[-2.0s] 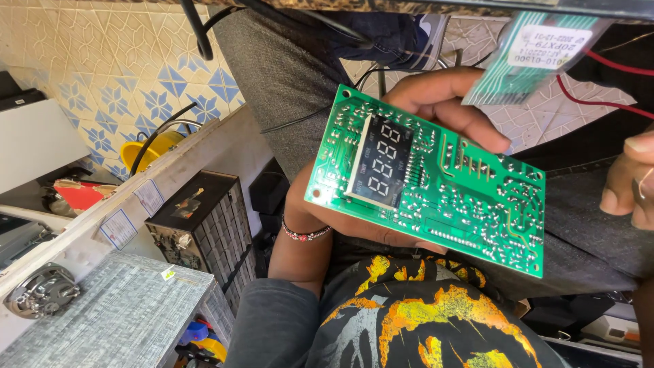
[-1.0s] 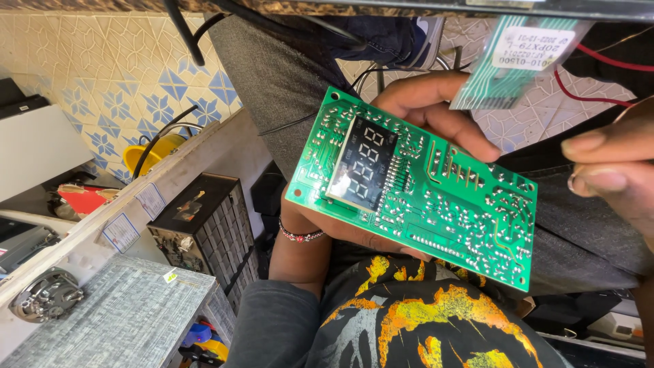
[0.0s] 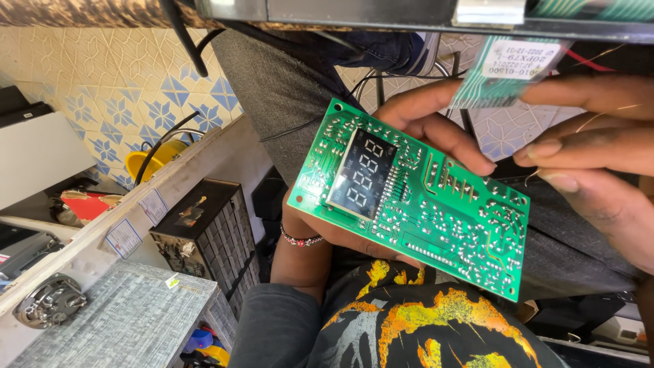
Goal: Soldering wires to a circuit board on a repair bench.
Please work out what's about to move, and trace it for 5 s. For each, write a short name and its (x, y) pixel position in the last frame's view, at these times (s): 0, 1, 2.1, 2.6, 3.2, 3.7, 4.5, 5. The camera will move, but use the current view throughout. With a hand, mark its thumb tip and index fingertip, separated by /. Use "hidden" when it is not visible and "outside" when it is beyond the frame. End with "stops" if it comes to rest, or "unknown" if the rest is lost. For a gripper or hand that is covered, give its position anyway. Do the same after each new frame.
green circuit board with display: (414, 199) (392, 211) (384, 213) (376, 215) (372, 225) (374, 217) (385, 198) (401, 202)
thin bare wire: (533, 174) (522, 155) (522, 155) (522, 159) (524, 159) (523, 160) stops
left hand: (406, 246)/(457, 96) (384, 276)/(438, 66) (381, 280)/(441, 91) (369, 288)/(443, 97) (363, 290)/(437, 96) (366, 285)/(443, 85) (362, 257)/(446, 98) (380, 268)/(468, 92)
right hand: (562, 172)/(530, 160) (549, 150)/(531, 136) (541, 143)/(522, 135) (543, 152)/(524, 138) (543, 151)/(522, 141) (541, 157)/(521, 143) (542, 155)/(519, 143) (546, 160)/(524, 145)

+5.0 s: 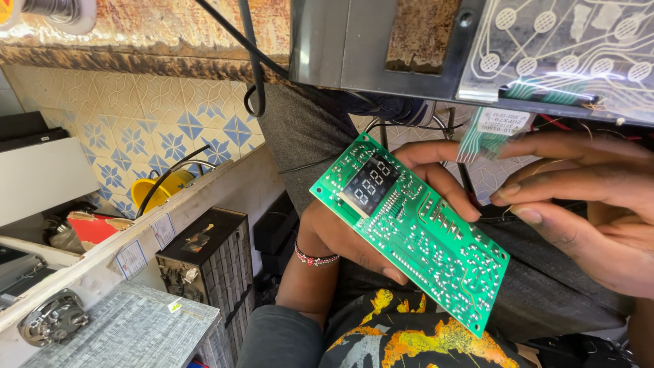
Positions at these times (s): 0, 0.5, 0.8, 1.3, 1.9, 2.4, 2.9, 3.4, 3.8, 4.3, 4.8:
green circuit board with display: (413, 232) (406, 253) (399, 258) (397, 258) (380, 244) (402, 236) (411, 222) (411, 192) (402, 209) (413, 204) (422, 206)
thin bare wire: (508, 210) (510, 207) (510, 205) (535, 215) (549, 212) (546, 207) (530, 192) (523, 183) (530, 206) (525, 228) (558, 169)
left hand: (397, 284)/(464, 152) (383, 298)/(478, 155) (396, 230)/(475, 154) (406, 222)/(473, 153) (377, 217)/(444, 143) (396, 229)/(432, 149) (371, 174)/(388, 131) (415, 233)/(433, 133) (423, 256)/(435, 132) (413, 260)/(433, 133) (425, 256)/(440, 151)
right hand: (525, 206)/(507, 194) (528, 203)/(506, 192) (527, 204)/(501, 194) (550, 213)/(524, 202) (565, 213)/(536, 199) (566, 206)/(540, 194) (546, 191)/(523, 184) (536, 185)/(519, 176) (550, 203)/(538, 180) (545, 234)/(524, 205) (517, 252)/(498, 224)

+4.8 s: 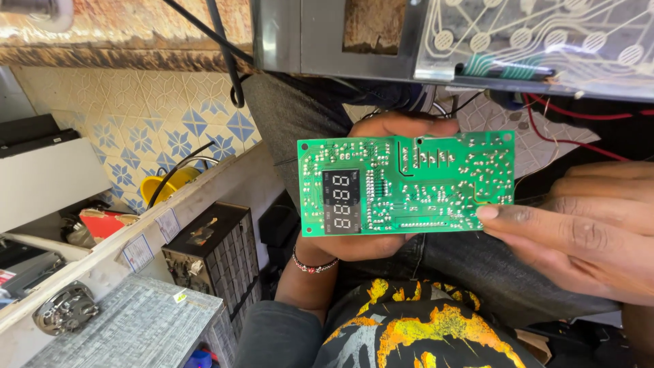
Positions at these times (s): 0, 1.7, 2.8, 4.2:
green circuit board with display: (407, 184) (424, 193) (405, 107) outside
thin bare wire: (550, 143) (543, 160) hidden hidden
black keypad panel with ribbon cable: (470, 39) (470, 39) outside hidden
left hand: (409, 234)/(425, 128) (420, 240)/(451, 142) (414, 215)/outside (388, 117)/(346, 93)
right hand: (511, 232)/(487, 202) (578, 189)/(489, 196) (633, 95)/(635, 37) outside

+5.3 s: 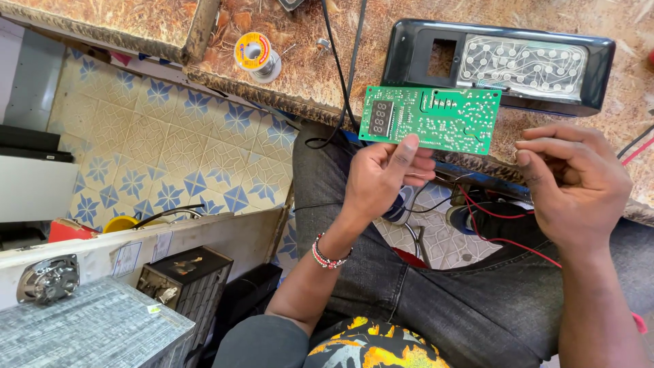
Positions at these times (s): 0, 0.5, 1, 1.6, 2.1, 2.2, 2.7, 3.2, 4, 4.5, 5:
green circuit board with display: (430, 120) (428, 106) (422, 106) stops
thin bare wire: (480, 172) (472, 171) (447, 170) (425, 165) (425, 166) (425, 167) (427, 168) (435, 173) (431, 177) stops
left hand: (417, 141)/(432, 160) (411, 132)/(424, 150) (374, 170)/(385, 171) (488, 171)/(503, 182) (490, 181)/(495, 185) (490, 182)/(492, 185) (483, 181)/(480, 182) (483, 176)/(483, 185) (486, 177)/(479, 192) (487, 176)/(467, 193) (486, 177)/(471, 191)
right hand: (522, 146)/(526, 146) (522, 146)/(526, 146) (519, 154)/(517, 152) (503, 164)/(500, 163) (500, 165)/(495, 163) (505, 164)/(500, 155) (492, 161)/(509, 144) (494, 164)/(518, 138) (589, 162)/(599, 161) (589, 171)/(606, 165) (564, 153)/(569, 154)

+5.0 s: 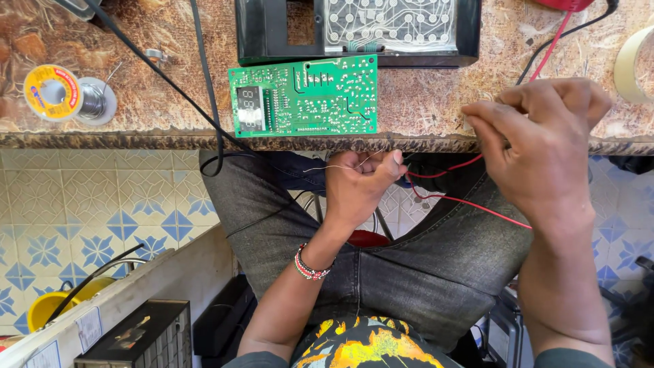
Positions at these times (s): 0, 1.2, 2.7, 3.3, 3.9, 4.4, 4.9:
right hand: (464, 111)/(468, 110) (466, 123)/(473, 108) (415, 128)/(425, 133) (417, 138)/(422, 130) (422, 138)/(426, 139) (418, 135)/(425, 129) (411, 135)/(434, 125)

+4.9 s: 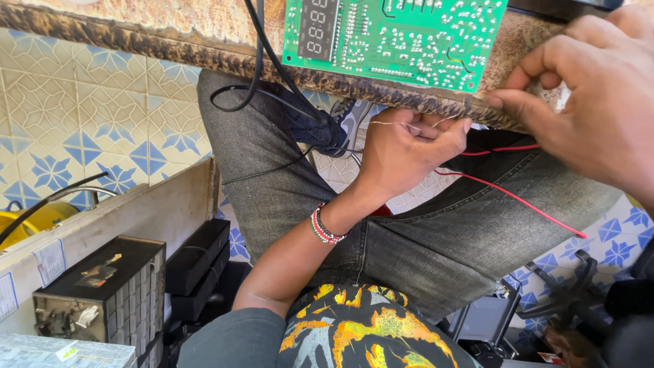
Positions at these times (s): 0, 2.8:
left hand: (465, 126)/(451, 141) (455, 192)/(450, 159)
right hand: (483, 96)/(515, 87) (524, 265)/(490, 192)

